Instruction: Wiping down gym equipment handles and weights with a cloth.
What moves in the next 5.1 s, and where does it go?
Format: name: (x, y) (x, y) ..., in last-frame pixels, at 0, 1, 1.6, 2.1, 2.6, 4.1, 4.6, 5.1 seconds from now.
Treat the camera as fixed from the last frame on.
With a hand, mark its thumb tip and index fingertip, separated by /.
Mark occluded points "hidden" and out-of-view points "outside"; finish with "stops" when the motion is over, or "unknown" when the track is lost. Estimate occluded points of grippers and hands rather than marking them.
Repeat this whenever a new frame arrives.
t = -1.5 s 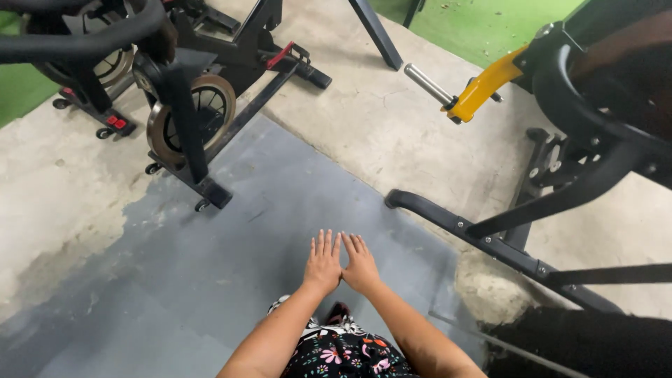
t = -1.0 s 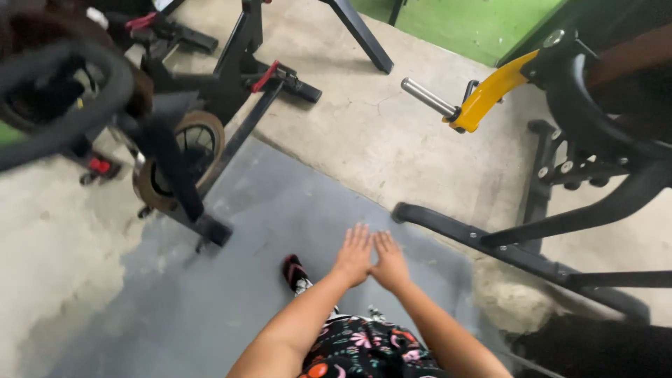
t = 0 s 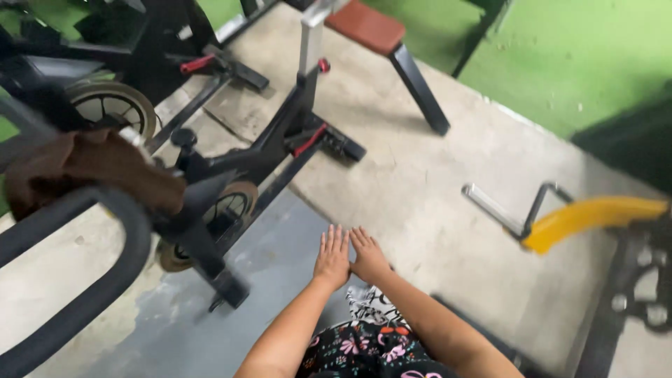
left hand: (347, 257)/(346, 226) (453, 149)/(454, 121) (424, 73)/(430, 46) (425, 39)/(420, 13) (432, 9)/outside (363, 4)/outside outside (362, 12)/outside
right hand: (349, 258)/(351, 227) (444, 152)/(458, 125) (421, 75)/(440, 49) (419, 43)/(426, 17) (426, 15)/outside outside outside outside

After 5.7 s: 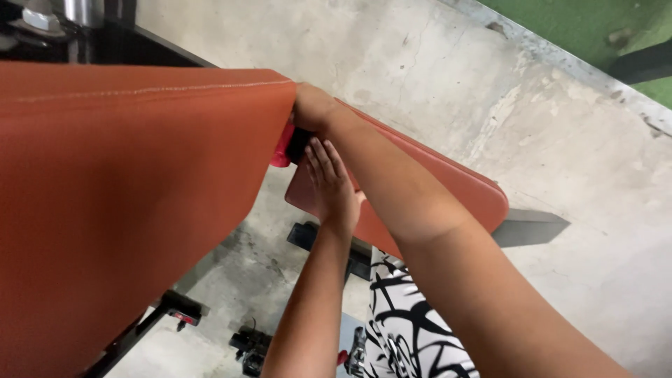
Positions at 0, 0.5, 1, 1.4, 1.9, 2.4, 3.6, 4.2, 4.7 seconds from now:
small red dumbbell: (286, 139) (305, 172) (410, 309) outside outside outside outside outside outside
left hand: (354, 180)/(324, 142) (354, 232)/(313, 215) (416, 319)/(395, 297) outside/(378, 374) outside outside outside outside outside
right hand: (275, 107)/(277, 110) (313, 182)/(318, 153) (436, 319)/(439, 290) outside outside outside outside outside outside

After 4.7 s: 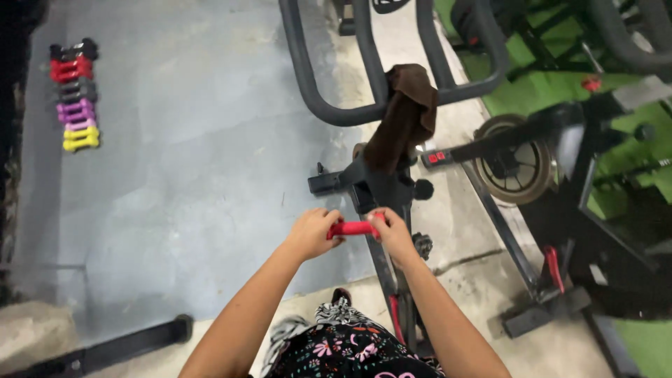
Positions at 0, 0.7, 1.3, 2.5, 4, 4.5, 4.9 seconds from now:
small red dumbbell: (355, 228) (336, 106) (343, 93) (336, 95) (347, 94) (332, 93) (321, 83)
brown cloth: (404, 113) (404, 113) (404, 113) (361, 130) (363, 127) (361, 153) (362, 143)
left hand: (341, 245)/(339, 222) (326, 122)/(317, 101) (340, 120)/(335, 94) (337, 106)/(332, 94) (340, 109)/(335, 101) (310, 108)/(325, 72) (296, 81)/(298, 67)
right hand: (371, 218)/(369, 218) (353, 96)/(356, 85) (350, 81)/(354, 77) (339, 65)/(344, 71) (347, 76)/(353, 81) (350, 79)/(357, 85) (346, 70)/(349, 78)

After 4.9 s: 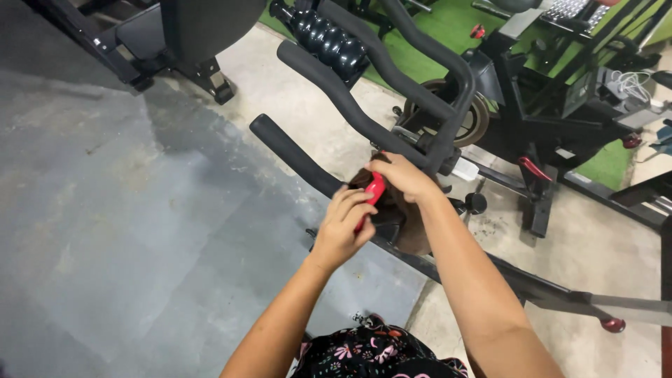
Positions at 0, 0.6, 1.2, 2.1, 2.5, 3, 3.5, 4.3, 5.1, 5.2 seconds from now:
small red dumbbell: (371, 197) (356, 187) (359, 184) (355, 180) (362, 186) (396, 190) (413, 177) (395, 193) stops
brown cloth: (399, 208) (401, 199) (394, 203) (394, 196) (390, 198) (385, 206) (414, 193) (398, 216) (405, 226) (402, 229)
left hand: (367, 219)/(368, 208) (353, 201)/(337, 177) (360, 193)/(348, 184) (360, 186)/(347, 180) (359, 196)/(346, 183) (395, 205)/(384, 192) (391, 201)/(383, 185) (429, 194)/(416, 156) (410, 184)/(403, 173) (411, 190)/(406, 177)
right hand: (368, 167)/(367, 169) (362, 162)/(356, 166) (376, 151)/(371, 167) (369, 159)/(367, 150) (399, 145)/(377, 153) (410, 186)/(405, 167) (403, 183)/(432, 149) (400, 203)/(404, 168) (415, 204)/(411, 178) (418, 185)/(404, 174)

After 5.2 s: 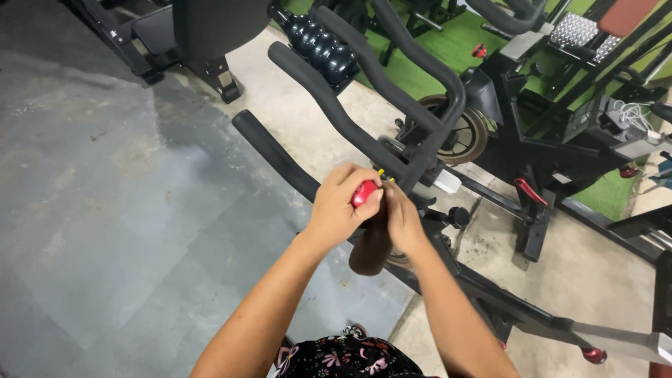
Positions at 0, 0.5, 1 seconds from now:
small red dumbbell: (365, 195) (351, 191) (344, 190)
brown cloth: (373, 233) (375, 223) (371, 220)
left hand: (377, 192)/(373, 179) (340, 177)/(340, 170) (329, 180)/(326, 174)
right hand: (392, 191)/(381, 179) (379, 167)/(369, 183) (387, 161)/(386, 190)

